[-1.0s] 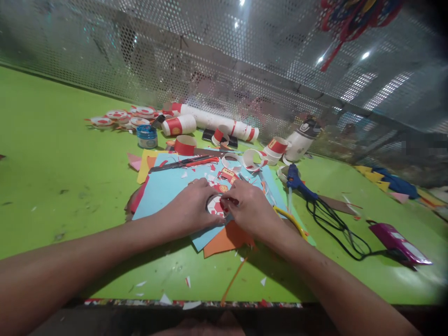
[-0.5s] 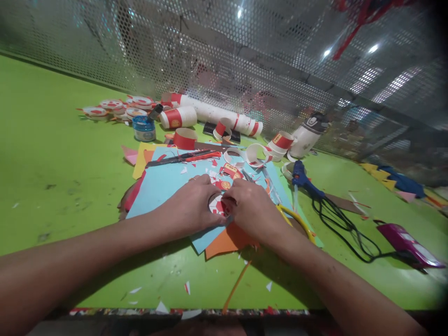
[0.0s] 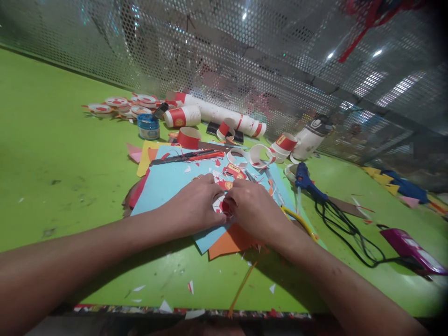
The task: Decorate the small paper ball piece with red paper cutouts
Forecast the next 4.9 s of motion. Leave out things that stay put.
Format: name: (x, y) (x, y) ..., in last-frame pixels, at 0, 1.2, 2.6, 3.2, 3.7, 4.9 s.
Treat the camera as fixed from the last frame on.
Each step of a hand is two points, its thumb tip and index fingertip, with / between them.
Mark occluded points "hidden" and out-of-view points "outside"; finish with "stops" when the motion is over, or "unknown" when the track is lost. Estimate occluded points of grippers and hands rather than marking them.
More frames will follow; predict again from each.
left hand: (226, 215)/(221, 207) (227, 215)/(226, 205) (226, 216)/(219, 196) (228, 216)/(221, 194) (228, 216)/(219, 203) (227, 216)/(226, 188)
right hand: (234, 202)/(233, 211) (229, 199)/(225, 206) (243, 209)/(223, 205) (249, 204)/(229, 200) (244, 210)/(225, 206) (239, 213)/(222, 204)

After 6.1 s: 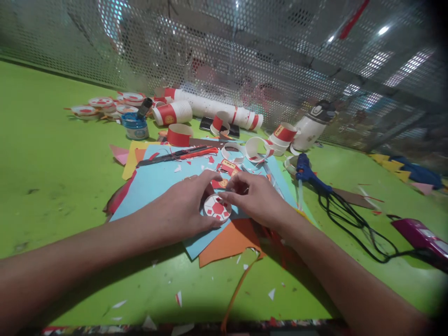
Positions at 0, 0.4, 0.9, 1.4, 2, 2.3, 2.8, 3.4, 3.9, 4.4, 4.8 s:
right hand: (221, 195)/(229, 195) (220, 198)/(229, 203) (222, 201)/(225, 203) (222, 199)/(226, 205) (223, 199)/(225, 204) (220, 199)/(225, 205) (220, 199)/(224, 204) (223, 199)/(223, 204) (224, 198)/(226, 206) (224, 196)/(223, 204) (221, 198)/(224, 201)

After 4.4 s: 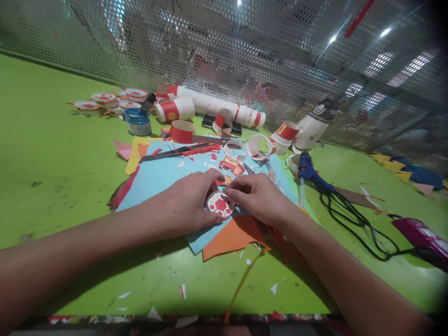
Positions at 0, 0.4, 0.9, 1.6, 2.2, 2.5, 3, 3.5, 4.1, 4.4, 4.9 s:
blue hot glue gun: (307, 168) (307, 168) (307, 168) (307, 168) (307, 168) (307, 168) (307, 168) (307, 168) (307, 168) (309, 167) (315, 164)
left hand: (223, 214)/(224, 184) (225, 213)/(223, 185) (224, 215)/(224, 185) (219, 213)/(224, 183) (224, 214)/(216, 202) (224, 214)/(219, 198) (225, 214)/(217, 206) stops
right hand: (227, 192)/(226, 200) (224, 194)/(227, 197) (227, 194)/(227, 201) (237, 189)/(234, 193) (239, 189)/(237, 196) (241, 191)/(238, 197) (240, 191)/(238, 199) (240, 191)/(239, 199) (337, 171)/(329, 171) (309, 177)/(312, 170) (312, 169)/(316, 165)

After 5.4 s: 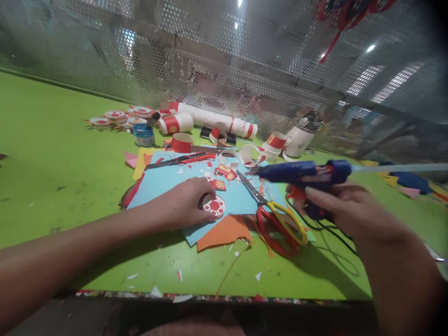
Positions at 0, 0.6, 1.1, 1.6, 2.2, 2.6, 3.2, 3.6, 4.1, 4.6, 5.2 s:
blue hot glue gun: (308, 175) (257, 193) stops
right hand: (300, 189)/(298, 200) (256, 207)/(270, 217) (254, 206)/(269, 216) (252, 205)/(269, 219) (252, 206)/(266, 218) (252, 205)/(267, 218) (251, 206)/(268, 218) (251, 206)/(269, 220) (251, 205)/(271, 221) (251, 205)/(272, 224) (250, 204)/(265, 224)

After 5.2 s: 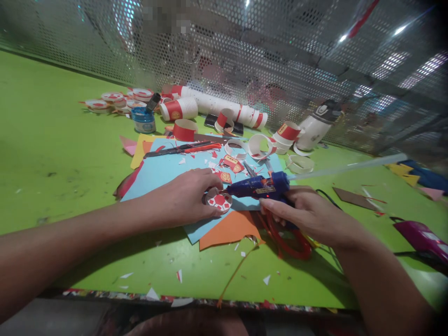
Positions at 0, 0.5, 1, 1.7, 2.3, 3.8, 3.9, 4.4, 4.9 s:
left hand: (220, 208)/(220, 197) (220, 207)/(216, 198) (222, 208)/(217, 200) (224, 208)/(220, 196) (222, 207)/(217, 197) (223, 206)/(220, 188) (222, 207)/(217, 190) (224, 209)/(215, 200) (224, 209)/(216, 201)

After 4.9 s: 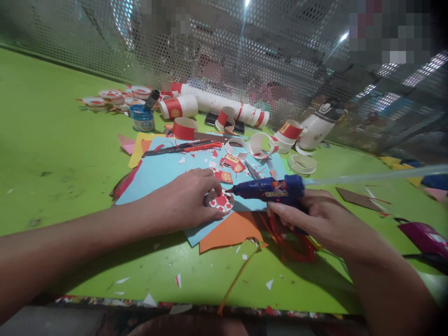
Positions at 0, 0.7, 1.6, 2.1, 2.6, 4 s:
left hand: (225, 210)/(217, 202) (226, 211)/(220, 201) (226, 209)/(222, 204) (225, 209)/(219, 200) (226, 209)/(216, 204) (222, 209)/(225, 173)

